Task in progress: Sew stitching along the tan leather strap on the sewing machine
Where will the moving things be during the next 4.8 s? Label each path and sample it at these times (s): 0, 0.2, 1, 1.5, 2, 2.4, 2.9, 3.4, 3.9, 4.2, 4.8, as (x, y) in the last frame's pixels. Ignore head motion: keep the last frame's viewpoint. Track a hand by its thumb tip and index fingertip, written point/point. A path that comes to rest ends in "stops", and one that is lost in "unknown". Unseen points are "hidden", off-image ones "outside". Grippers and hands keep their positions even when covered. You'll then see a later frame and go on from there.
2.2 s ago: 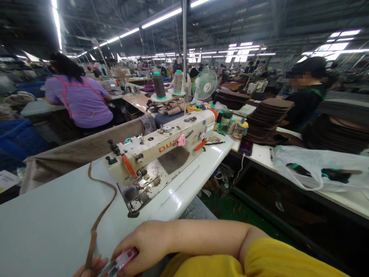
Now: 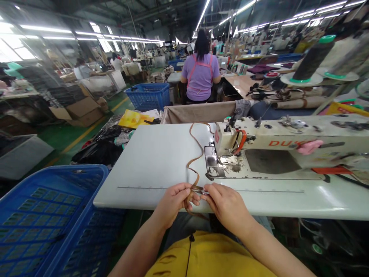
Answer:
tan leather strap: (191, 169) (191, 169) (190, 169) (191, 170) (193, 170) (192, 170) (191, 170) (193, 171) (193, 175) (194, 173) (199, 174)
pink thread snips: (201, 191) (202, 191) (206, 189) (206, 188) (206, 190) (206, 190) (208, 192) (209, 188) (212, 189) (213, 188) (211, 190)
left hand: (194, 188)/(197, 192) (195, 189)/(198, 192) (195, 188)/(197, 189) (197, 189)/(199, 190) (197, 187)/(198, 197) (199, 188)/(198, 197) (197, 187)/(200, 190) (202, 191)/(205, 192) (202, 195)/(203, 194) (200, 200)/(197, 191) (198, 199)/(198, 197)
right hand: (204, 193)/(205, 192) (206, 193)/(206, 192) (208, 191)/(210, 193) (208, 190)/(210, 193) (205, 191)/(208, 197) (205, 193)/(210, 199) (208, 191)/(213, 199) (211, 190)/(213, 197) (205, 191)/(201, 187) (206, 193)/(202, 182) (210, 189)/(202, 185)

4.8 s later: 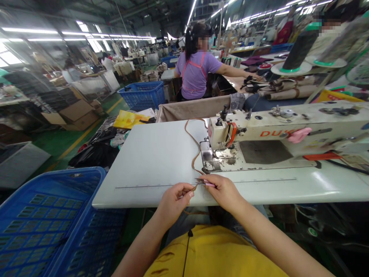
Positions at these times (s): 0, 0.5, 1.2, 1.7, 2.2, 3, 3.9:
tan leather strap: (194, 168) (195, 167) (195, 166) (195, 166) (194, 164) (192, 166) (208, 171)
pink thread snips: (206, 184) (205, 185) (205, 184) (206, 183) (207, 185) (237, 172) (275, 146)
left hand: (194, 192)/(194, 191) (194, 187)/(193, 187) (195, 186)/(196, 189) (198, 187)/(200, 187) (195, 185)/(197, 183) (196, 184)/(199, 183) (218, 189)/(211, 183)
right hand: (206, 182)/(197, 179) (205, 186)/(206, 185) (204, 186)/(206, 187) (205, 182)/(208, 192) (206, 185)/(211, 193) (241, 174)/(236, 178) (220, 200)/(211, 194)

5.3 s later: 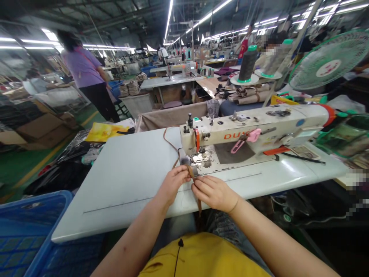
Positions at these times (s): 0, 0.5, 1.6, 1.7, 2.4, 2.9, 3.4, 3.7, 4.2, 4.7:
left hand: (190, 171)/(192, 171) (182, 188)/(180, 171) (190, 167)/(187, 165) (189, 167)/(186, 165) (186, 165)/(184, 163) (185, 162)/(183, 162) (187, 160)/(184, 161) (186, 159)/(183, 161) (187, 157)/(185, 158) (189, 153)/(187, 153)
right hand: (197, 191)/(191, 189) (195, 180)/(190, 179) (192, 183)/(192, 181) (193, 183)/(193, 181) (194, 183)/(192, 182) (194, 182)/(192, 180) (195, 180)/(193, 178) (195, 179)/(193, 176) (195, 177)/(191, 173) (195, 175)/(191, 171)

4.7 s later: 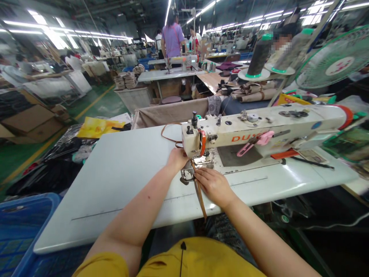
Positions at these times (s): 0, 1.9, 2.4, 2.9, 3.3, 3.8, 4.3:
tan leather strap: (194, 168) (195, 171) (195, 170) (196, 170) (197, 175) (197, 179) (198, 181)

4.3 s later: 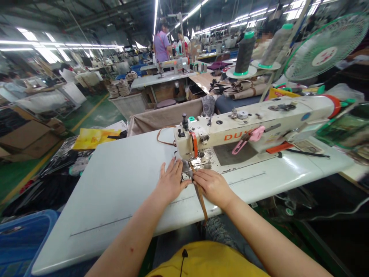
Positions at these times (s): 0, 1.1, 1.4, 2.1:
tan leather strap: (195, 183) (199, 196) (199, 193) (202, 200)
left hand: (189, 178)/(183, 162) (194, 192)/(192, 186) unknown

